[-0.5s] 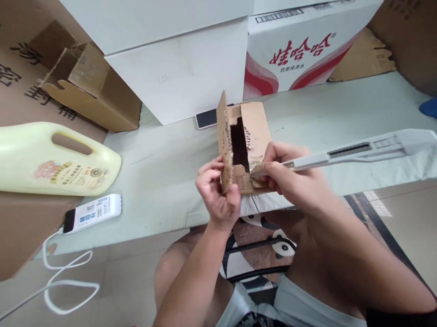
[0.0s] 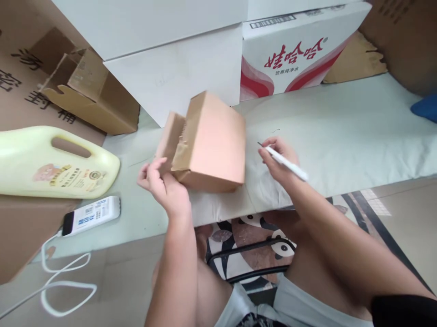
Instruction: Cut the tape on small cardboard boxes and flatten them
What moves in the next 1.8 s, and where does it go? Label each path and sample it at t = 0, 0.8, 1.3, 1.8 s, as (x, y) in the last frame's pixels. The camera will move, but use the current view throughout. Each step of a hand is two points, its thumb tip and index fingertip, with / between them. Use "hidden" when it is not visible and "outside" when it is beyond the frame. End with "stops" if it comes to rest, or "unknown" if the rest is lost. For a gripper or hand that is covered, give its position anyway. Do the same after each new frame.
white utility knife: (283, 162) (269, 173) (274, 165) (276, 159)
small brown cardboard box: (207, 145) (209, 142) (214, 140) (225, 137)
left hand: (167, 171)/(165, 161) (180, 171)/(169, 151) (187, 163)/(182, 171) (189, 162)/(174, 169)
right hand: (258, 148)/(262, 147) (239, 171)/(254, 154) (252, 155)/(263, 150) (254, 147)/(278, 144)

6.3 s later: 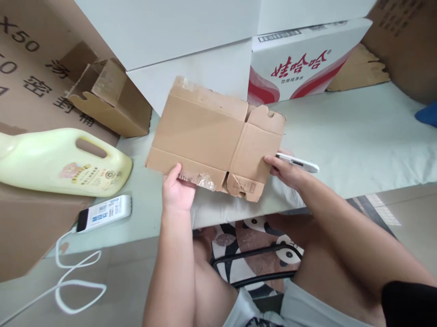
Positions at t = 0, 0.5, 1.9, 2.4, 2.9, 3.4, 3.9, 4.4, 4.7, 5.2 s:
white utility knife: (296, 162) (421, 168) (334, 105) (113, 131) (87, 97) (219, 156) (324, 220) (329, 219) (314, 201) (295, 183)
small brown cardboard box: (217, 141) (309, 97) (345, 78) (345, 78) (345, 78) (345, 78) hidden hidden hidden hidden
small brown cardboard box with clear tape: (112, 100) (112, 100) (112, 100) (112, 100) (133, 111) (186, 146) (204, 188) (196, 188) (207, 186) (219, 177)
left hand: (174, 162)/(175, 159) (177, 166)/(182, 169) (159, 173)/(168, 180) (108, 194)/(123, 201) (114, 192)/(125, 199) (101, 194)/(110, 189) (143, 165)/(157, 162) unknown
right hand: (262, 158)/(268, 160) (347, 142)/(353, 149) (294, 112)/(289, 116) (101, 149)/(103, 148) (99, 124)/(101, 127) (160, 157)/(166, 165) (268, 210)/(246, 212) (283, 223)/(249, 203) (280, 203)/(245, 192) (289, 175)/(260, 186)

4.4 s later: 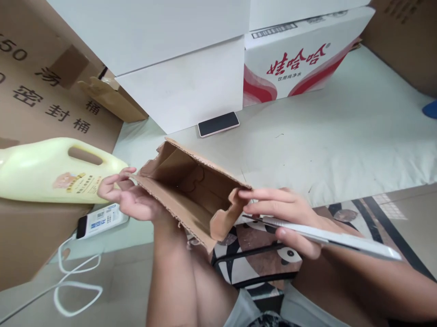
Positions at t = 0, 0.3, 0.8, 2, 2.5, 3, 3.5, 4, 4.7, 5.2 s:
white utility knife: (324, 236) (308, 215) (289, 193) (285, 172) (280, 184) (299, 189) (293, 198) (333, 173) (307, 183) (307, 185)
small brown cardboard box with clear tape: (193, 193) (205, 189) (216, 180) (204, 177) (198, 161) (241, 162) (230, 180) (254, 190) (262, 188) (262, 188)
right hand: (276, 237)/(241, 214) (273, 216)/(238, 201) (283, 185)/(254, 194) (269, 159)/(261, 173) (273, 169)/(262, 199) (300, 176)/(274, 194) (273, 191)/(257, 200) (271, 150)/(262, 157) (254, 174)/(258, 177) (255, 174)/(257, 177)

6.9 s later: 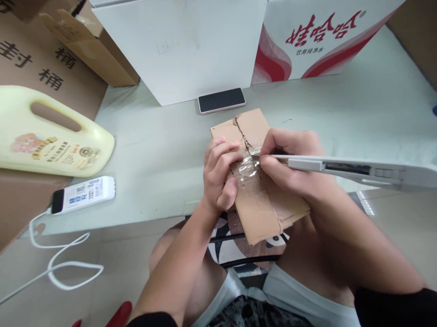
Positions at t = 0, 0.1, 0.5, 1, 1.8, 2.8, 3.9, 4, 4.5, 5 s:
white utility knife: (345, 168) (344, 168) (347, 168) (348, 169) (353, 159) (352, 151) (362, 157) (365, 163) (358, 167) (344, 133)
small brown cardboard box with clear tape: (257, 176) (257, 176) (257, 177) (258, 177) (258, 177) (258, 177) (259, 177) (259, 176) (259, 177) (248, 159)
left hand: (237, 182)/(244, 161) (237, 181)/(245, 161) (236, 181)/(245, 161) (237, 181)/(245, 161) (237, 181)/(245, 161) (236, 180)/(246, 162) (236, 180)/(244, 162) (236, 180)/(245, 161) (235, 180)/(244, 162) (228, 170)/(215, 137)
right hand: (264, 161)/(269, 164) (264, 162)/(270, 165) (265, 163)/(272, 168) (261, 166)/(271, 172) (272, 171)/(282, 178) (268, 176)/(281, 182) (275, 180)/(289, 186) (276, 181)/(290, 186) (277, 179)/(269, 155) (273, 161)/(260, 140)

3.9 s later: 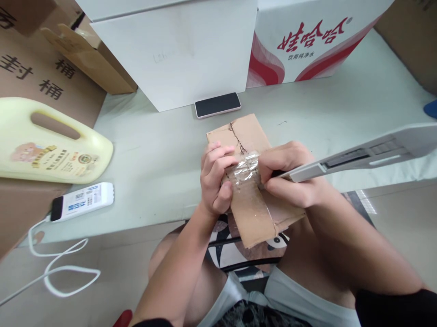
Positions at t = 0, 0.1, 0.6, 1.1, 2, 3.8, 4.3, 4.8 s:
white utility knife: (348, 159) (351, 165) (346, 169) (331, 137) (350, 153) (274, 161) (282, 151) (295, 146)
small brown cardboard box with clear tape: (253, 180) (254, 179) (254, 181) (242, 163) (238, 160) (208, 136) (217, 134) (214, 140)
left hand: (231, 184)/(239, 165) (231, 184)/(239, 165) (230, 183)/(238, 165) (223, 174)/(210, 143) (214, 159)/(220, 148) (175, 147)/(187, 151) (185, 145)/(186, 142) unknown
right hand: (269, 183)/(282, 189) (270, 184)/(283, 189) (271, 181)/(262, 158) (266, 164)/(252, 144) (262, 171)/(276, 173) (245, 165)/(262, 145) (255, 142)/(281, 137) (271, 136)/(291, 135)

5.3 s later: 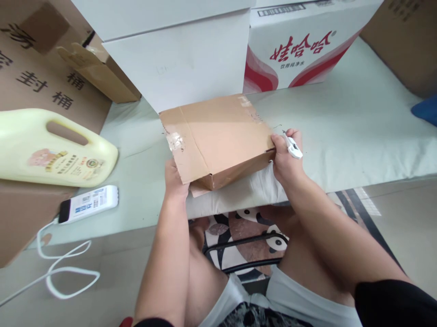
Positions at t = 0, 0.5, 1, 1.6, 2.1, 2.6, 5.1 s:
small brown cardboard box with clear tape: (216, 143) (216, 142) (216, 142) (216, 143) (216, 142) (216, 143) (213, 165)

